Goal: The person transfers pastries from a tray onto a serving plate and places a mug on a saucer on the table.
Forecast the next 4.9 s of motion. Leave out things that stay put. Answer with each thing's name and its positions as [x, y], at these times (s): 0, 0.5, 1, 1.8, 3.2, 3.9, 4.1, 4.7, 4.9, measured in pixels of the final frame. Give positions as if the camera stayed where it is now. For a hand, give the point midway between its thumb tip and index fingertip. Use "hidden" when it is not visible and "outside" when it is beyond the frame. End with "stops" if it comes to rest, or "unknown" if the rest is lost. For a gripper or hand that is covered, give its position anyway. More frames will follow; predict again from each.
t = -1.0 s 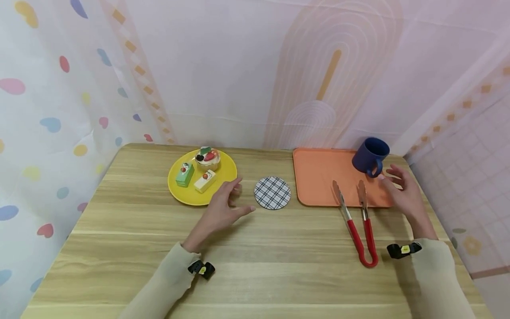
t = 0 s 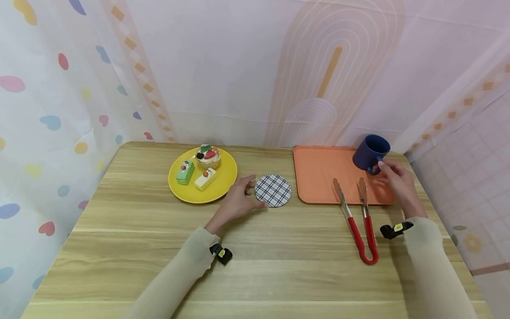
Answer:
dark blue mug: [371, 153] [372, 152] [371, 153] [372, 153] [371, 146] [359, 145] [355, 145] [340, 150] [333, 151]
right hand: [366, 162] [361, 161] [361, 162] [362, 160] [363, 157] [353, 159] [349, 159] [336, 164] [330, 166]

